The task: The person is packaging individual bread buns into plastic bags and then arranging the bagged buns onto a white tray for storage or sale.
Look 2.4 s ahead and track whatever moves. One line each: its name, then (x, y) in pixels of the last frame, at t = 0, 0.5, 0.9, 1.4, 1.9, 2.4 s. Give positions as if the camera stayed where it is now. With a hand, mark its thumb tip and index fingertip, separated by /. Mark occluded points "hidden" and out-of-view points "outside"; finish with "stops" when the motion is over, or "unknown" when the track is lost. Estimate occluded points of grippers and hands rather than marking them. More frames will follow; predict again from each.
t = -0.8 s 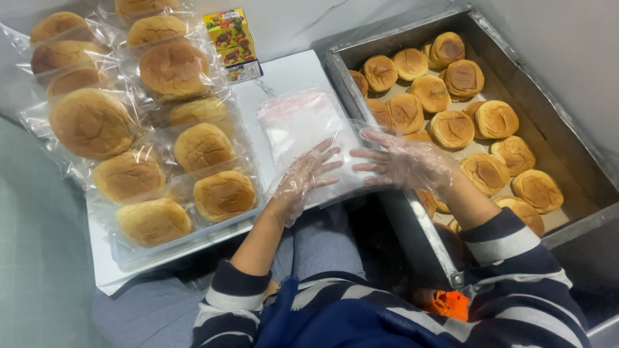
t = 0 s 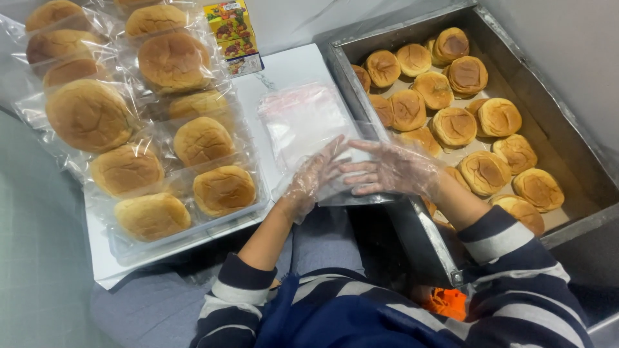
clear plastic bag: (348, 170) (350, 165) (346, 163) (344, 172) (335, 155) (329, 154)
left hand: (325, 147)/(339, 134) (330, 140)/(339, 122) (317, 137)/(334, 119) (324, 137)/(342, 127) (288, 127)/(304, 125) (287, 127)/(301, 126)
right hand: (370, 143)/(344, 145) (375, 133)/(344, 137) (380, 129)/(345, 139) (378, 140)/(335, 157) (421, 105)/(371, 127) (461, 136)/(457, 134)

